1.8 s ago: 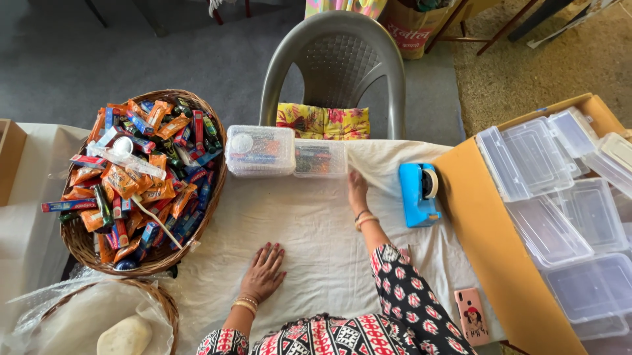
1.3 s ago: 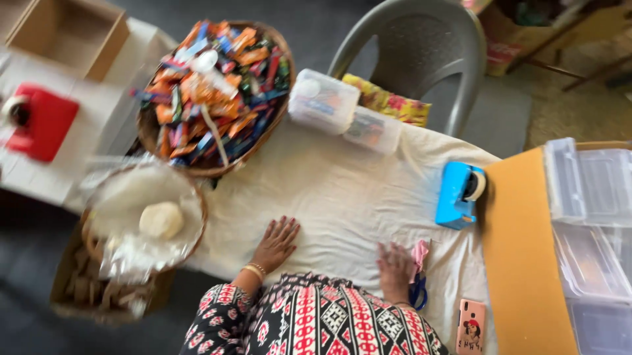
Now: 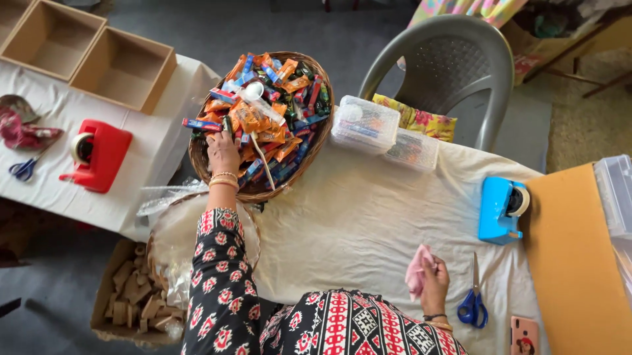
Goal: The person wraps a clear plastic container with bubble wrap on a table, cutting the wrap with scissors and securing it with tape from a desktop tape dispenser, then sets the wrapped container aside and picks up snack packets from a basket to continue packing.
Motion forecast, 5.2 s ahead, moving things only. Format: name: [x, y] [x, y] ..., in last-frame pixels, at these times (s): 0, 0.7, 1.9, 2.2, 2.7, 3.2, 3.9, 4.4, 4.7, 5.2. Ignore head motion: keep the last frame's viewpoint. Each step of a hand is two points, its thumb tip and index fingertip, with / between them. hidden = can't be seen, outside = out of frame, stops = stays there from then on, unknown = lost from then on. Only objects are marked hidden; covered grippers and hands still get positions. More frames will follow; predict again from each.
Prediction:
pink cloth: [419, 270] [327, 221] [379, 262] [381, 269] [380, 269] [383, 271] [389, 250] [349, 235] [354, 240] [356, 261]
small dark green bottle: [228, 126] [334, 231] [329, 216] [320, 213] stops
orange packet: [246, 116] [246, 116] [246, 116] [246, 116] [246, 116] [246, 116] [291, 170] [334, 202] [363, 223] [362, 227]
cream toothbrush: [263, 161] [263, 161] [263, 161] [255, 166] [277, 168] [286, 189] stops
left hand: [239, 141]/[225, 135] [333, 236]/[337, 228] [315, 216]/[314, 214] [268, 184]/[268, 175] [271, 185]/[269, 170] [261, 151]/[257, 148] [289, 184]/[284, 175] [352, 236]/[354, 221] [356, 234]/[357, 217] [360, 223]/[356, 221]
right hand: [430, 259]/[430, 256] [335, 236]/[331, 214] [382, 255]/[381, 258] [388, 264]/[387, 265] [388, 260]/[386, 266] [392, 261]/[386, 259] [398, 247]/[400, 247] [353, 219]/[344, 210] [394, 210]/[372, 204] [363, 228]/[360, 228]

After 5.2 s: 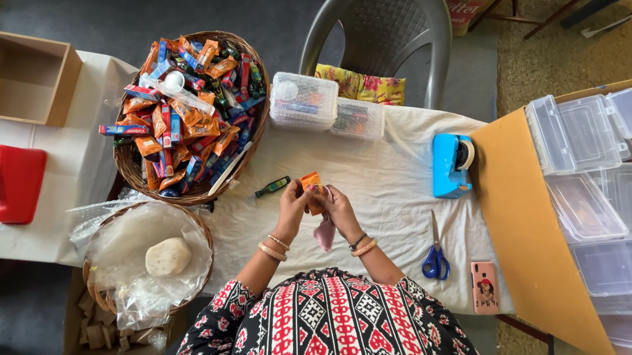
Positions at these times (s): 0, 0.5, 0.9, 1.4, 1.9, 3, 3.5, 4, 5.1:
pink cloth: [325, 229] [331, 223] [343, 218] [353, 213] [362, 231] [376, 236] [378, 240] [338, 196] [344, 221]
small dark green bottle: [273, 186] [273, 186] [273, 186] [283, 182] [314, 171] stops
orange packet: [313, 191] [313, 198] [330, 191] [338, 181] [336, 174] stops
red and blue toothpaste box: hidden hidden hidden hidden hidden hidden [216, 147] [302, 199] [325, 214]
left hand: [312, 188]/[310, 188] [299, 187]/[301, 192] [292, 199]/[287, 196] [279, 195]/[276, 185] [312, 178]/[307, 175] [207, 149]/[200, 146] [218, 154]/[208, 145] [282, 195]/[282, 193] [308, 203]/[309, 208]
right hand: [319, 193]/[316, 194] [327, 200]/[325, 203] [340, 191]/[341, 192] [354, 180]/[359, 174] [372, 208]/[369, 209] [383, 233]/[378, 218] [384, 230]/[384, 219] [342, 199]/[335, 189] [338, 225]/[336, 208]

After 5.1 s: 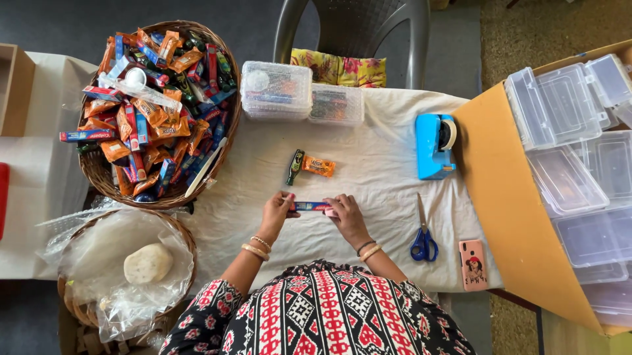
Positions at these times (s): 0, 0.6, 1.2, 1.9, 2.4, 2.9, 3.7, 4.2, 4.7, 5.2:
pink cloth: [331, 211] [333, 185] [356, 189] [356, 196] [356, 201] [355, 200] [358, 198] [357, 199] [362, 195] [325, 204]
red and blue toothpaste box: [310, 206] [316, 179] [311, 178] stops
small white jar with blue lid: [135, 78] [135, 78] [135, 78] [135, 78] [135, 78] [135, 78] [140, 76] [146, 98] [215, 173] [277, 202]
long white item in clear wrapper: [145, 94] [145, 94] [145, 94] [145, 94] [145, 94] [145, 94] [145, 94] [178, 136] [150, 136] [150, 136]
left hand: [294, 195]/[296, 201] [274, 220]/[276, 220] [240, 186]/[238, 186] [225, 80]/[224, 65] [241, 90]/[236, 76] [231, 127]/[232, 110] [150, 77]/[128, 63] [176, 107]/[158, 97] [222, 176]/[217, 162] [291, 204]/[297, 198]
right hand: [326, 215]/[322, 199] [330, 190]/[330, 176] [352, 195]/[357, 179] [355, 202]/[357, 186] [356, 207]/[359, 190] [355, 207]/[357, 190] [358, 204]/[360, 187] [358, 206]/[360, 189] [365, 197]/[365, 190] [289, 213]/[284, 198]

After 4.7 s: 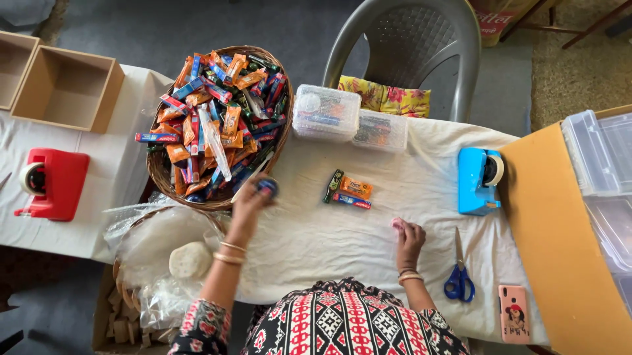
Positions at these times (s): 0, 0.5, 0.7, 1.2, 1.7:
pink cloth: [398, 225] [362, 229] [345, 232] [347, 228] [357, 252]
small white jar with blue lid: [265, 187] [318, 222] [338, 235] [352, 243] [330, 228]
left hand: [268, 190]/[265, 176] [327, 225]/[334, 220] [332, 231]/[340, 228] [355, 257]/[358, 239] [335, 238]/[333, 223]
right hand: [400, 227]/[401, 221] [329, 235]/[325, 219] [349, 219]/[332, 215] [342, 232]/[329, 228] [354, 243]/[348, 242]

